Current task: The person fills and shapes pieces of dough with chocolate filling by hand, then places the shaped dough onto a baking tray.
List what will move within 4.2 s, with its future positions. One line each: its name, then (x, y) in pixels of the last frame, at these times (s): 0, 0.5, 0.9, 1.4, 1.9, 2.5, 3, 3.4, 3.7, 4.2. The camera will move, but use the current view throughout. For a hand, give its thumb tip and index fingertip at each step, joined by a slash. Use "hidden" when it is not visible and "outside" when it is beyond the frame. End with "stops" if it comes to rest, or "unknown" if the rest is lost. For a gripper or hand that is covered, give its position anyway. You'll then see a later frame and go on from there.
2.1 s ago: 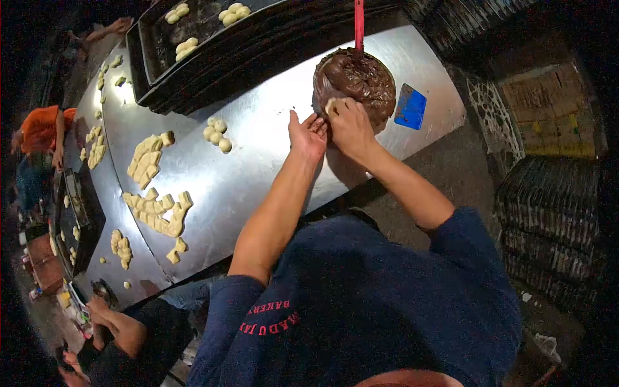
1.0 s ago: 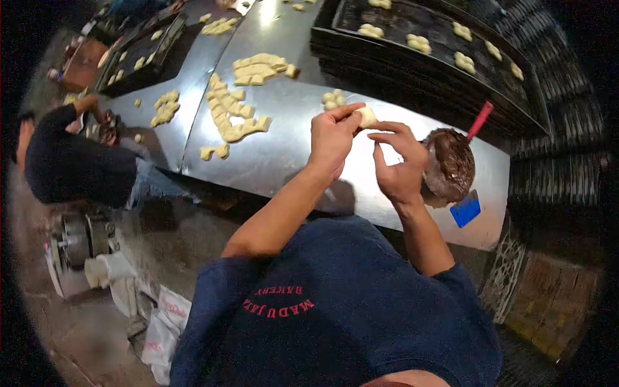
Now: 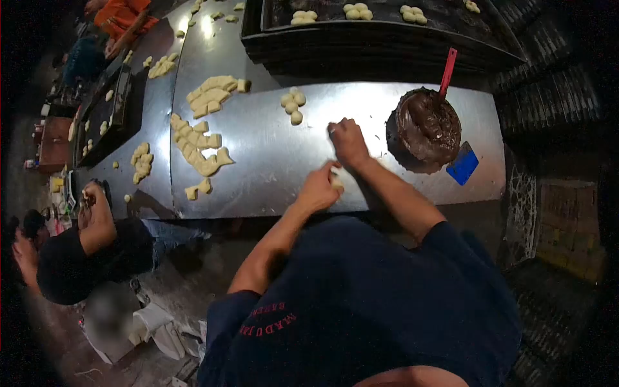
small dough piece: (334, 129) (360, 169) (311, 108) (305, 106) stops
small dough piece: (335, 178) (269, 154) (263, 169) (270, 171) (324, 165) (401, 160) (342, 114) (329, 130) (359, 153) (320, 153)
small dough piece: (223, 156) (223, 156) (223, 156) (223, 156) (223, 156) (223, 156) (223, 156) (223, 156) (221, 155) (310, 180)
left hand: (332, 184)/(332, 172) (270, 162)/(270, 150) (262, 174)/(258, 158) (274, 173)/(270, 164) (375, 106)/(387, 140) (390, 122)/(394, 135) (343, 117)/(345, 103) (320, 130)/(319, 116) (242, 153)/(233, 151) (299, 175)/(299, 172)
right hand: (336, 144)/(333, 134) (347, 158)/(348, 156) (300, 106)/(308, 95) (301, 100)/(303, 93) (399, 148)/(392, 153) (416, 160)/(408, 161) (362, 136)/(369, 118) (339, 133)/(335, 121) (354, 155)/(348, 145) (326, 156)/(322, 150)

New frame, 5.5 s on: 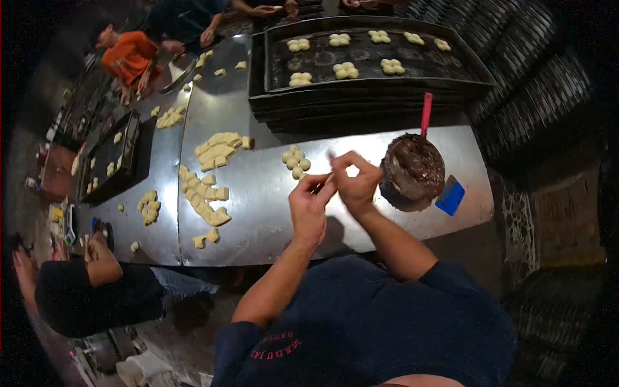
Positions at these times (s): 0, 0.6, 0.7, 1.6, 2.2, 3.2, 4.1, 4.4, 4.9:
small dough piece: hidden (412, 182) (410, 187) (344, 179) (335, 195) (355, 214) hidden hidden hidden
cluster of four dough balls: hidden hidden hidden hidden hidden hidden (300, 168) (302, 169) (309, 182)
left hand: (330, 181)/(327, 177) (369, 173)/(384, 187) (374, 171)/(384, 185) (335, 171)/(340, 169) (333, 191)/(332, 175) (284, 194)/(280, 190) (279, 156)/(268, 149) (303, 177)/(291, 167) (314, 188)/(303, 175)
right hand: (330, 161)/(333, 169) (412, 198)/(409, 188) (410, 196)/(408, 190) (348, 183)/(351, 171) (340, 188)/(337, 179) (350, 211)/(350, 207) (311, 146)/(306, 136) (317, 164)/(311, 156) (319, 179)/(311, 171)

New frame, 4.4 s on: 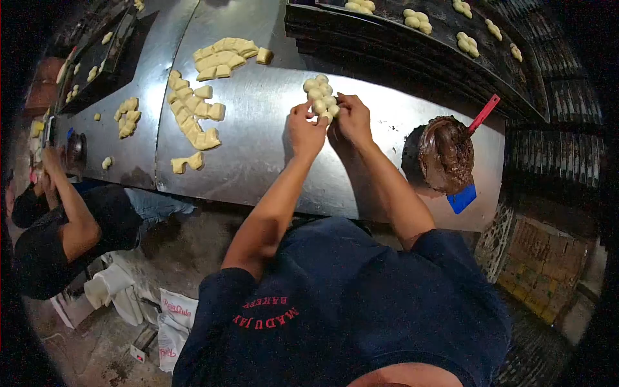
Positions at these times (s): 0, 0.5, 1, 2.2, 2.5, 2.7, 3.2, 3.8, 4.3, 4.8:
cluster of four dough balls: (326, 107) (331, 127) (332, 127) (502, 66) stops
cluster of four dough balls: (317, 88) (317, 88) (317, 88) (317, 88) (317, 88) (311, 88) (318, 89) (545, 96) (526, 82) (526, 91)
left hand: (324, 117)/(313, 101) (334, 135)/(325, 115) (272, 139)/(263, 125) (305, 145)/(303, 129) (303, 141)/(301, 127) (303, 141)/(300, 129) (303, 143)/(302, 129) (306, 143)/(305, 131) (300, 142)/(300, 131) (305, 139)/(303, 128)
right hand: (345, 107)/(340, 95) (343, 126)/(337, 113) (330, 96)/(333, 82) (503, 49)/(511, 48) (389, 60)/(376, 45) (309, 89)/(316, 83) (307, 99)/(308, 92) (537, 89)/(540, 86) (523, 86)/(523, 84) unknown

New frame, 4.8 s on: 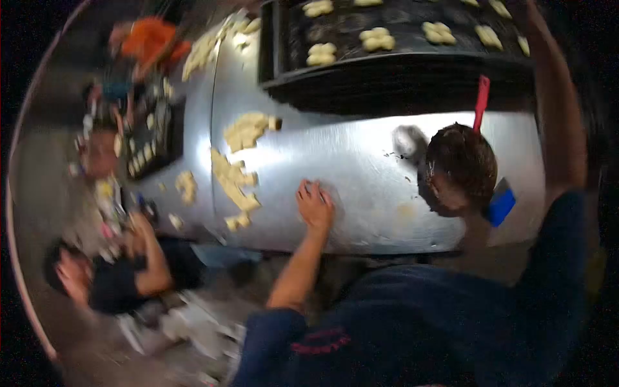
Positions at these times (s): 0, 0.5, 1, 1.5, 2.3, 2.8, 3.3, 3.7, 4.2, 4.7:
bunch of cut dough pieces: (247, 131) (247, 131) (240, 134) (289, 189) (295, 184) stops
small dough piece: hidden hidden hidden (246, 222) (304, 220) (394, 227) (436, 205) (407, 191) (360, 197) (337, 208)
left hand: (321, 191)/(316, 182) (225, 152)/(224, 149) (227, 131)/(220, 131) (246, 224)/(242, 217) (322, 228)/(310, 214) (388, 169)/(396, 198) (407, 169)/(421, 180) (389, 178)/(406, 187) (354, 201)/(363, 191) (322, 215)/(327, 198)

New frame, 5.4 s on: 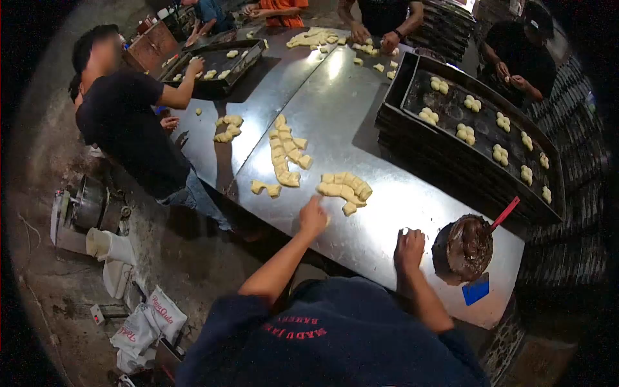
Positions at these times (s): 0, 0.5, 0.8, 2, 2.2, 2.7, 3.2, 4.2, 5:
small dough piece: (405, 232) (387, 236) (392, 237) (390, 187) stops
small dough piece: (326, 220) (340, 224) (339, 221) (428, 252) (443, 257) (442, 246) (445, 220) (396, 239) (395, 243)
small dough piece: hidden hidden hidden hidden hidden hidden hidden (307, 214) (335, 216)
left hand: (325, 208)/(321, 202) (338, 229)/(340, 220) (339, 227)/(344, 219) (452, 203)/(444, 231) (426, 226)/(433, 247) (456, 224)/(453, 245) (444, 214)/(450, 212) (310, 213)/(311, 205) (337, 223)/(340, 217)
right hand: (400, 236)/(403, 230) (387, 239)/(387, 234) (394, 237)/(397, 232) (456, 232)/(445, 244) (444, 261)/(446, 255) (458, 245)/(450, 243) (450, 222)/(457, 220) (394, 243)/(397, 237) (396, 241)/(399, 240)

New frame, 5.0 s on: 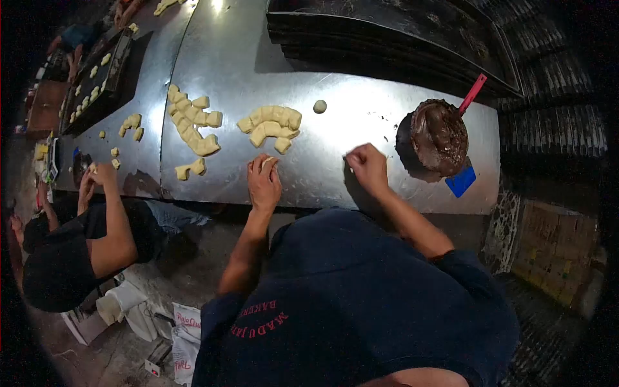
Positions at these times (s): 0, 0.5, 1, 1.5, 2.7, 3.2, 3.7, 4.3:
small dough piece: (350, 160) (319, 102) stops
small dough piece: (269, 163) (267, 164) (451, 133) (438, 165) (395, 119) (352, 161) (354, 128) (329, 149)
small dough piece: hidden hidden hidden (283, 145) (283, 145) (283, 145) (239, 137) (257, 161)
left hand: (275, 169)/(275, 161) (271, 171)/(272, 161) (406, 107)/(412, 116) (397, 131)/(407, 150) (385, 112)/(389, 104) (346, 157)/(354, 137) (248, 140)/(252, 127) (260, 166)/(255, 155)
right hand: (349, 158)/(353, 155) (309, 106)/(311, 92) (446, 108)/(434, 135) (432, 177)/(435, 169) (405, 143)/(421, 128) (362, 153)/(360, 143) (354, 136)/(352, 127) (329, 156)/(328, 150)

